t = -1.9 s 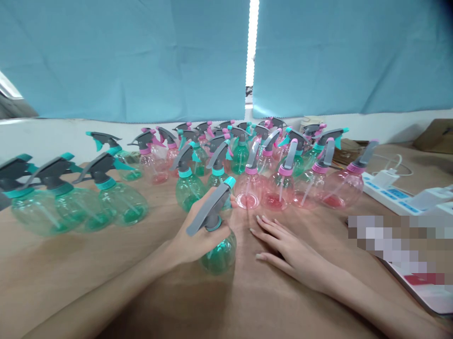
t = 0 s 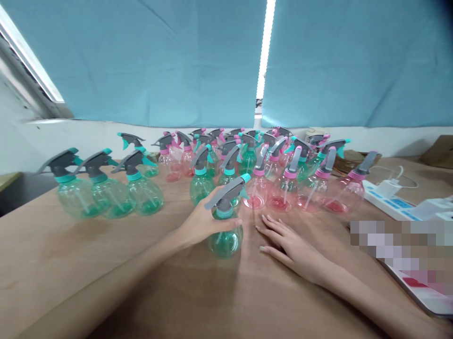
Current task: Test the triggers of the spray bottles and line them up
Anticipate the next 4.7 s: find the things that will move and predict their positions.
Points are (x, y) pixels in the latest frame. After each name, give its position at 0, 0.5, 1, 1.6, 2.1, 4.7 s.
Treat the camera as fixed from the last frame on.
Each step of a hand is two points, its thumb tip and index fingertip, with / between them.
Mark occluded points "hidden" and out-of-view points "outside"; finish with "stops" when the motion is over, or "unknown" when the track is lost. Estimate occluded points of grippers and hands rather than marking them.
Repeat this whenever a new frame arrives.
green spray bottle with grey trigger head: (225, 224) (207, 228) (165, 205) (168, 194) (170, 191) (172, 186)
green spray bottle with grey trigger head: (202, 182) (202, 182) (202, 182) (201, 186) (201, 185) (210, 213)
left hand: (244, 219)/(238, 181) (216, 234)/(213, 216) (174, 204)/(167, 196) (177, 194)/(167, 184) (181, 191)/(161, 173) (252, 251)/(265, 273)
right hand: (263, 250)/(256, 226) (262, 241)/(258, 230) (213, 204)/(215, 189) (192, 189)/(206, 169) (190, 191)/(203, 180) unknown

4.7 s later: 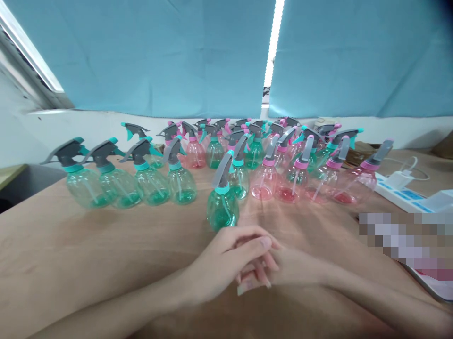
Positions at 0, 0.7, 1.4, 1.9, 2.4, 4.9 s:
green spray bottle with grey trigger head: (222, 201) (221, 204) (233, 221) (238, 217) hidden (240, 213)
left hand: (267, 237)/(281, 258) (235, 188)/(225, 166) (244, 208)/(258, 192) (250, 209)/(250, 201) unknown

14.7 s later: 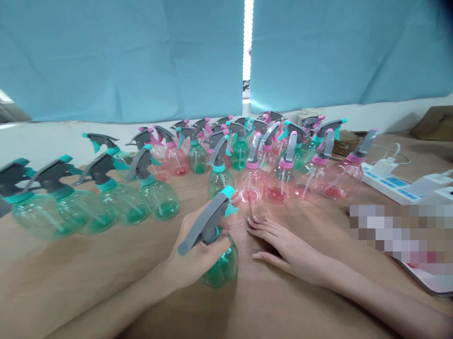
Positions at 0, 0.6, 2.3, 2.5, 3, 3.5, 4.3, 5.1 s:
green spray bottle with grey trigger head: (216, 249) (215, 249) (216, 250) (215, 248) (215, 254) (201, 241) (188, 194) (188, 186)
left hand: (226, 233)/(231, 226) (228, 233)/(238, 210) (222, 231)/(234, 210) (222, 229)/(225, 226) (229, 227)/(227, 221) (169, 248)/(177, 239) (176, 252)/(183, 255) (195, 269)/(199, 242)
right hand: (256, 259)/(245, 230) (256, 259)/(245, 230) (255, 263)/(245, 235) (254, 268)/(245, 234) (213, 308)/(217, 235) (193, 277)/(200, 227) (183, 212)/(195, 184) (216, 196)/(222, 190)

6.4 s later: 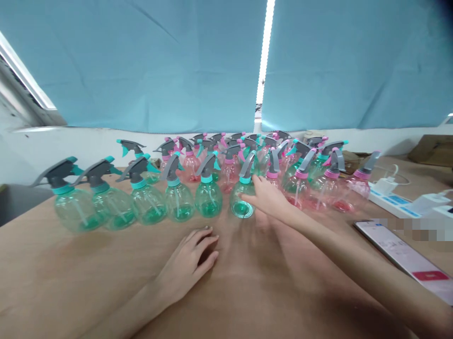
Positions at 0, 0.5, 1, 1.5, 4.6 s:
green spray bottle with grey trigger head: (244, 192) (251, 219) (263, 244) (248, 230) (248, 233)
left hand: (215, 251)/(219, 240) (245, 224)/(236, 202) (281, 223)/(278, 205) (254, 208)/(263, 193) (255, 222)/(263, 189)
right hand: (240, 193)/(248, 187) (248, 224)/(251, 202) (250, 265)/(254, 217) (270, 249)/(269, 223) unknown

